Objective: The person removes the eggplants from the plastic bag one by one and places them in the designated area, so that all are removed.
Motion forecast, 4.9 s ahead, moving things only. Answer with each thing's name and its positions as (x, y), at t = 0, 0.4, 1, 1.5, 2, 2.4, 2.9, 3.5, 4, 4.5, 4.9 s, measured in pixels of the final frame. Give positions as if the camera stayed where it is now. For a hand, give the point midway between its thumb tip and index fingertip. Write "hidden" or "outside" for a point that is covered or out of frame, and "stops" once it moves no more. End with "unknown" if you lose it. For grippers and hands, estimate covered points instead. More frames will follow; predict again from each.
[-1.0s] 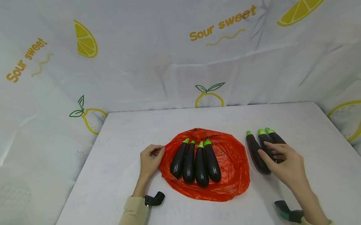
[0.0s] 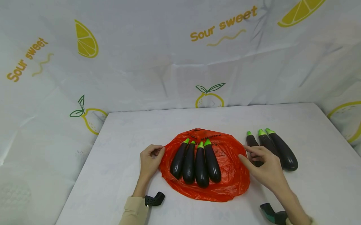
right hand: (246, 154) (239, 156) (229, 158) (221, 161) (218, 163) (216, 163) (215, 163) stops

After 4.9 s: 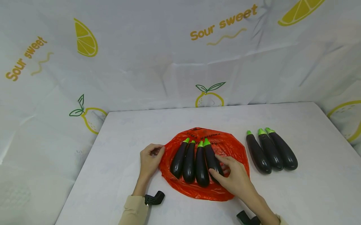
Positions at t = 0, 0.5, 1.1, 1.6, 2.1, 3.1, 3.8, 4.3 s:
dark purple eggplant with green stem: (212, 161) (215, 158) (222, 154) (230, 150) (248, 142) (271, 137) (287, 136) (295, 136)
right hand: (216, 165) (219, 163) (227, 159) (236, 156) (254, 148) (279, 142) (296, 141) (304, 142)

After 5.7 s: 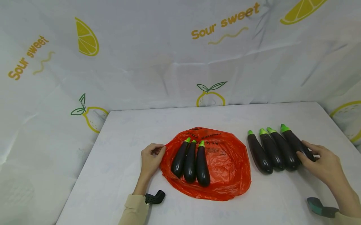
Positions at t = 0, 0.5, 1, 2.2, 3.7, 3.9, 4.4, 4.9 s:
right hand: (309, 148) (308, 147) (307, 147) (270, 147) (237, 153) (232, 154) (220, 158) (209, 165)

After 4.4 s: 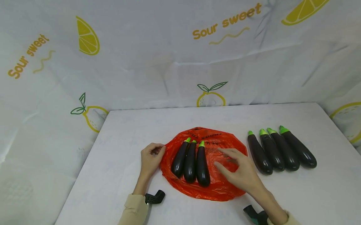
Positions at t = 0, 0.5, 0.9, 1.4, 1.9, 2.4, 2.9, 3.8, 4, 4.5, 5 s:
dark purple eggplant with green stem: (202, 164) (202, 164) (202, 164) (202, 164) (203, 163) (205, 162) (205, 161) (209, 162) (210, 162) (212, 161) (213, 158)
right hand: (221, 159) (209, 165) (204, 170) (202, 171) (205, 170) (207, 169) (207, 167) (213, 167) (213, 168) (216, 168) (219, 166)

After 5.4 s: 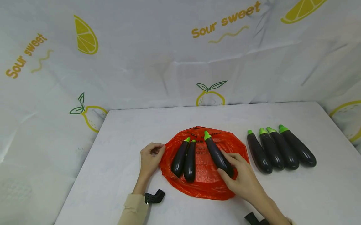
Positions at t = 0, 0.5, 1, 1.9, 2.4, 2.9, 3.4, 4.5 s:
dark purple eggplant with green stem: (218, 155) (227, 151) (238, 147) (263, 138) (277, 134) (299, 132) (309, 132) (313, 140)
right hand: (224, 163) (233, 159) (245, 154) (271, 145) (286, 141) (307, 139) (320, 136) (328, 146)

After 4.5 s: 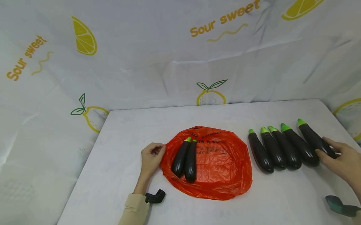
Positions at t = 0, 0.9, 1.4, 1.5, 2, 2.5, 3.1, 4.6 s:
right hand: (331, 145) (329, 147) (329, 148) (329, 147) (330, 147) (331, 148) (327, 148) (316, 142)

